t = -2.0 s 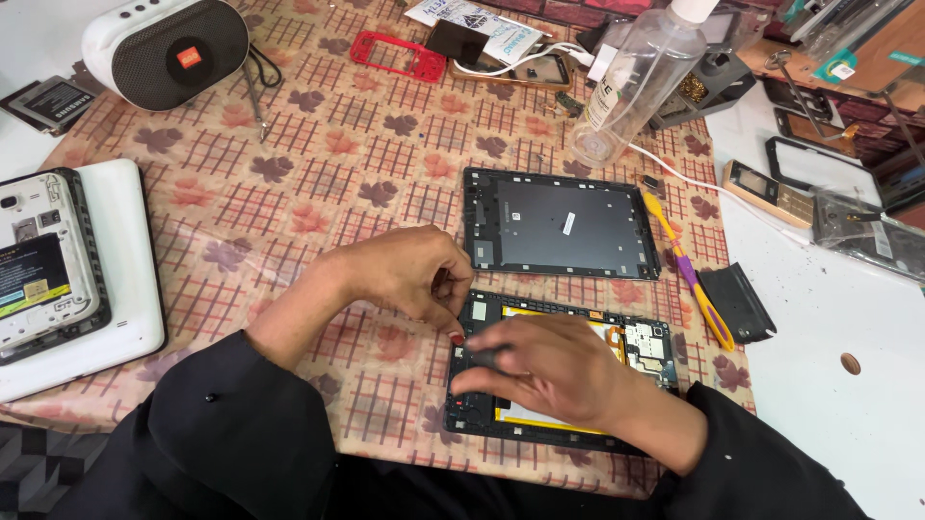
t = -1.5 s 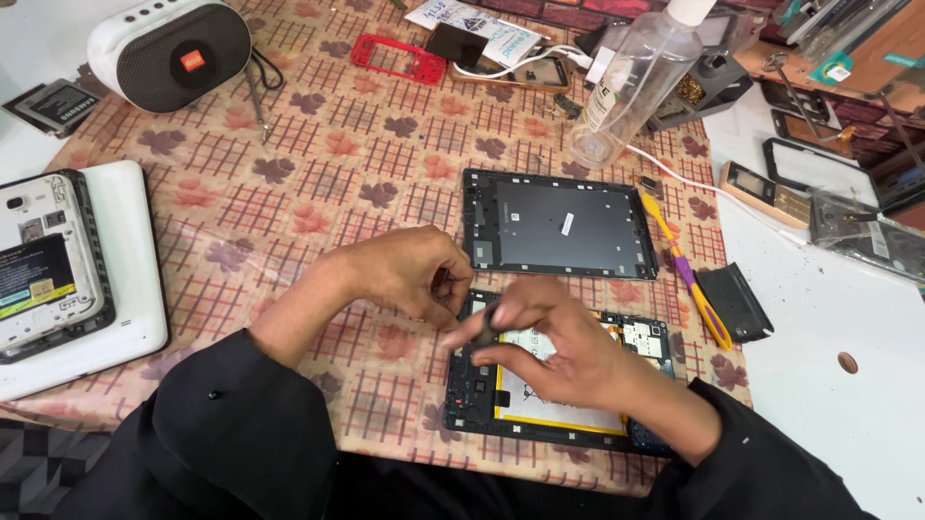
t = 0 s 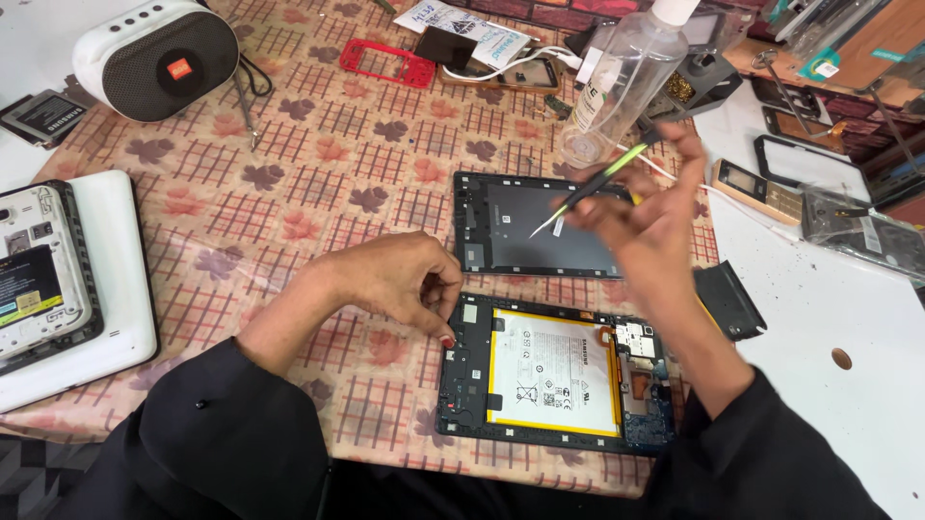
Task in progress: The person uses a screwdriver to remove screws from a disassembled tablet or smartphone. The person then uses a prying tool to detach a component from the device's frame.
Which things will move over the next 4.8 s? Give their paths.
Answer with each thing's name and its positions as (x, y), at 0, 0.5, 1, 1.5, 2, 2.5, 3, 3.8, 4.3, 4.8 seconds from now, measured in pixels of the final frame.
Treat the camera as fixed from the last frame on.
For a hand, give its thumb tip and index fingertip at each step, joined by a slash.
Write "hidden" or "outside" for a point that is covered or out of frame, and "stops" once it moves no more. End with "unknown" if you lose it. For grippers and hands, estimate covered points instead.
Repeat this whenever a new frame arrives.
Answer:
black and green precision screwdriver: (596, 183) (602, 183) (603, 182) (497, 291) (491, 291) (491, 296) (491, 301) (495, 298) (489, 305) (482, 313)
left hand: (444, 345)/(434, 320) (442, 344)/(440, 321) (442, 344)/(440, 321) (443, 346)/(444, 320) (445, 347)/(443, 320) (443, 345)/(442, 321) (438, 369)/(432, 340) (436, 369)/(429, 343) (432, 365)/(436, 341) (432, 365)/(436, 341)
right hand: (591, 212)/(659, 140) (589, 200)/(654, 146) (590, 197)/(656, 142) (488, 320)/(529, 226) (482, 318)/(523, 231) (488, 322)/(522, 235) (485, 331)/(523, 242) (487, 329)/(527, 238) (480, 334)/(524, 241) (476, 347)/(510, 266)

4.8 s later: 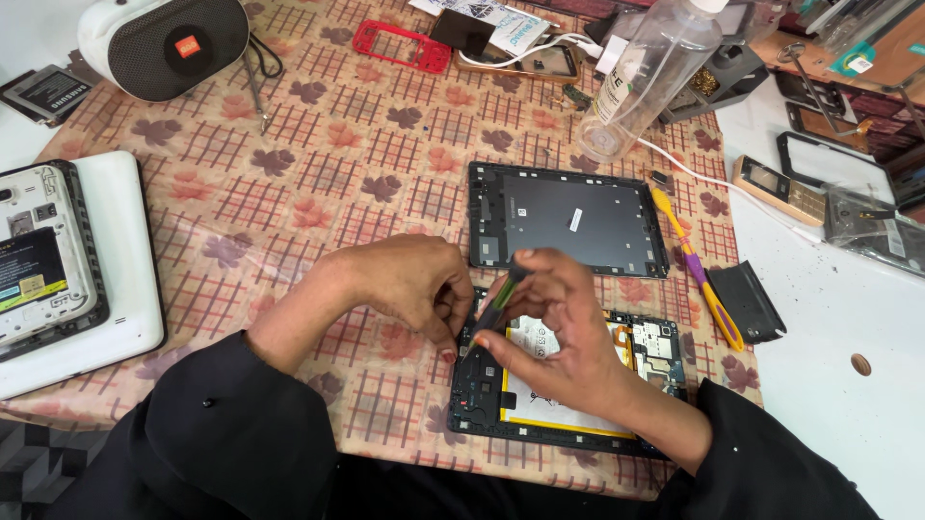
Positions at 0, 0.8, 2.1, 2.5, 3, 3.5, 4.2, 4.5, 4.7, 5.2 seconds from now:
black and green precision screwdriver: (494, 308) (504, 316) (488, 300) (579, 193) (693, 158) (698, 213) (652, 243) (649, 246) (654, 247) (707, 300)
dark gray tablet back cover: (567, 220) (567, 220) (567, 220) (567, 220) (567, 220) (567, 220) (569, 240) stops
left hand: (440, 358)/(444, 334) (439, 348)/(444, 332) (439, 350)/(440, 326) (448, 349)/(441, 329) (452, 370)/(431, 327) (445, 353)/(424, 329) (453, 282)/(447, 272) (453, 284)/(446, 279) (454, 286)/(447, 278) (488, 299)/(474, 286)
right hand: (486, 342)/(525, 261) (470, 337)/(544, 261) (483, 329)/(519, 244) (571, 204)/(639, 166) (677, 172)/(770, 123) (691, 232)/(756, 163) (648, 269)/(673, 185) (645, 276)/(666, 192) (647, 276)/(672, 193) (693, 311)/(766, 260)

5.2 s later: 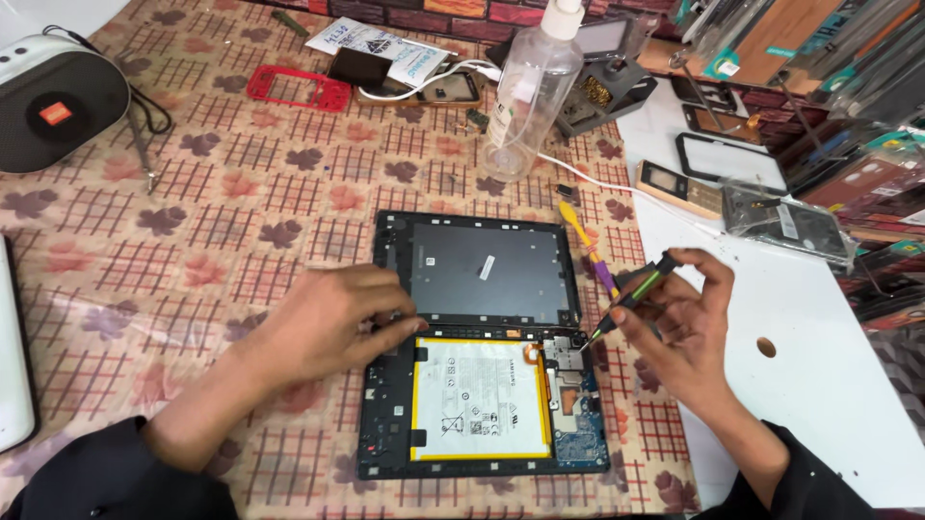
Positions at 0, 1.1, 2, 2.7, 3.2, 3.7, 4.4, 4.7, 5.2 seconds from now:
black and green precision screwdriver: (629, 300) (566, 259) (571, 261) (515, 296) (415, 363) (411, 365) (405, 377) (374, 406) (413, 405)
left hand: (413, 328)/(400, 316) (378, 327)/(399, 285) (375, 359)/(402, 226) (398, 347)/(405, 321) (401, 350)/(414, 319) (400, 349)/(413, 318) stops
right hand: (618, 312)/(673, 256) (566, 272)/(603, 213) (574, 270)/(607, 212) (515, 315)/(556, 238) (419, 384)/(445, 300) (419, 386)/(442, 305) (410, 404)/(417, 341) (385, 439)/(387, 404) (383, 436)/(404, 379)

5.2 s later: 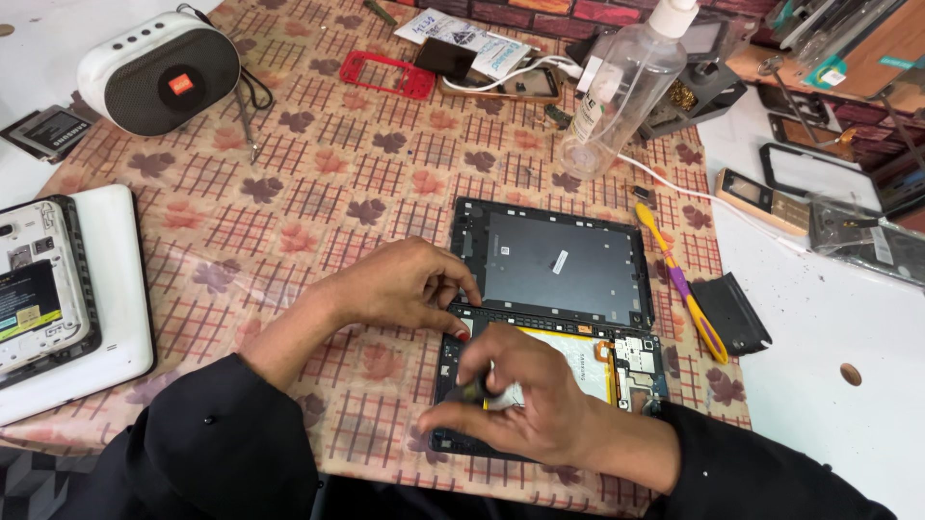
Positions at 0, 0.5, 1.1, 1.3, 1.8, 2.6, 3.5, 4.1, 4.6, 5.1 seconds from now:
black and green precision screwdriver: (478, 389) (454, 366) (454, 380) (438, 372) (434, 369) (482, 301) (494, 261) (482, 258) (470, 262) (480, 254)
left hand: (450, 336)/(466, 304) (450, 334)/(468, 306) (449, 336)/(470, 305) (452, 335)/(471, 302) (448, 329)/(472, 302) (454, 300)/(456, 293) (448, 303)/(456, 297) (453, 303)/(441, 298) (447, 299)/(443, 290) (446, 303)/(454, 291)
right hand: (444, 416)/(475, 362) (442, 400)/(457, 343) (436, 419)/(444, 345) (437, 410)/(445, 355) (443, 408)/(434, 347) (479, 324)/(515, 255) (486, 280)/(530, 217) (462, 283)/(502, 220) (469, 276)/(477, 230) (478, 270)/(496, 215)

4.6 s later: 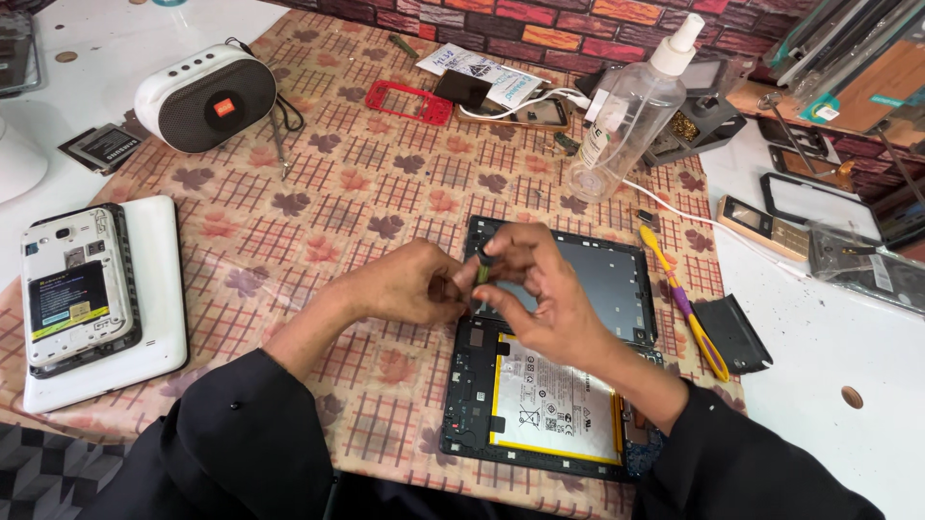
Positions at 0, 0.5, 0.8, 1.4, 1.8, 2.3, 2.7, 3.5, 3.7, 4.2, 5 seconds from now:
black and green precision screwdriver: (481, 277) (491, 270) (492, 271) (495, 272) (491, 272) (493, 269) (496, 266) (524, 281) (522, 284) (521, 284) (515, 286)
left hand: (457, 314)/(453, 305) (456, 317)/(464, 307) (459, 322)/(463, 312) (458, 326)/(454, 309) (447, 315)/(462, 308) (447, 316)/(462, 309) (455, 325)/(462, 315) (471, 292)/(480, 278) (468, 290)/(480, 280) (469, 302)/(477, 293) (470, 323)/(481, 311)
right hand: (480, 291)/(489, 247) (488, 286)/(507, 233) (485, 292)/(510, 239) (481, 301)/(510, 240) (486, 292)/(504, 242) (489, 292)/(506, 237) (497, 285)/(516, 237) (522, 295)/(552, 242) (522, 298)/(550, 245) (516, 305)/(544, 254) (516, 304)/(531, 254)

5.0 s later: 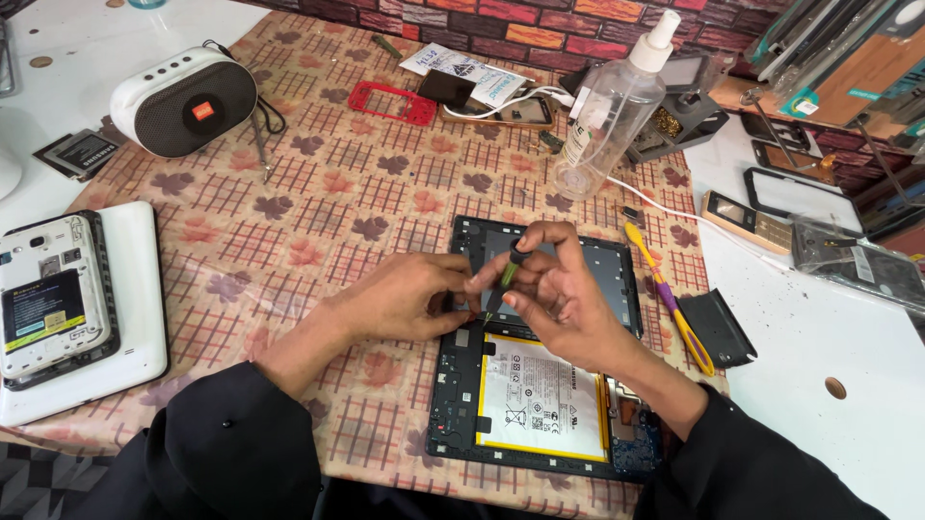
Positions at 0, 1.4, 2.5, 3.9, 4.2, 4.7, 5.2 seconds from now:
black and green precision screwdriver: (502, 285) (504, 281) (520, 275) (496, 325) (500, 326) (498, 321) (501, 316)
left hand: (459, 323)/(469, 310) (467, 328)/(477, 318) (475, 327)/(474, 314) (463, 350)/(466, 326) (466, 358)/(476, 343) (464, 360)/(473, 348) (461, 366)/(473, 353)
right hand: (503, 302)/(517, 253) (505, 296)/(524, 245) (521, 280)/(557, 237) (503, 342)/(512, 297) (502, 359)/(530, 297) (498, 341)/(519, 288) (497, 339)/(521, 275)

